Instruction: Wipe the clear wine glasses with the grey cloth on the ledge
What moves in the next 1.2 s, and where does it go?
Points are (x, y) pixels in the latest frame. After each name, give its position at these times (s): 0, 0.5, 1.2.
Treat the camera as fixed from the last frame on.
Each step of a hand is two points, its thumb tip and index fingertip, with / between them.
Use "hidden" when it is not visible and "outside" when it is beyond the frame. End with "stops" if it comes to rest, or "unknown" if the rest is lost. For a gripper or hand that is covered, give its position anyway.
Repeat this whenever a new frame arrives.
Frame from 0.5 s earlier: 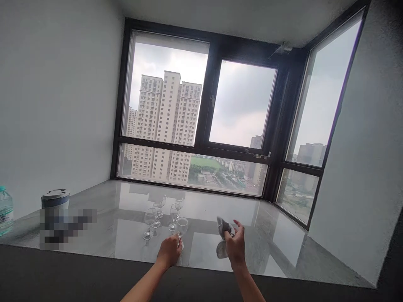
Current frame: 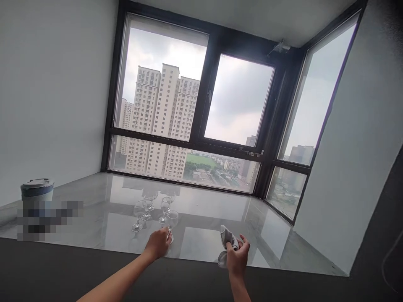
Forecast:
clear wine glass: (171, 226) (200, 222) (200, 213)
left hand: (170, 233)/(169, 235) (197, 232)/(196, 231) (203, 222)/(203, 224)
right hand: (230, 238)/(240, 234) (225, 240)/(232, 232) (224, 241)/(231, 231)

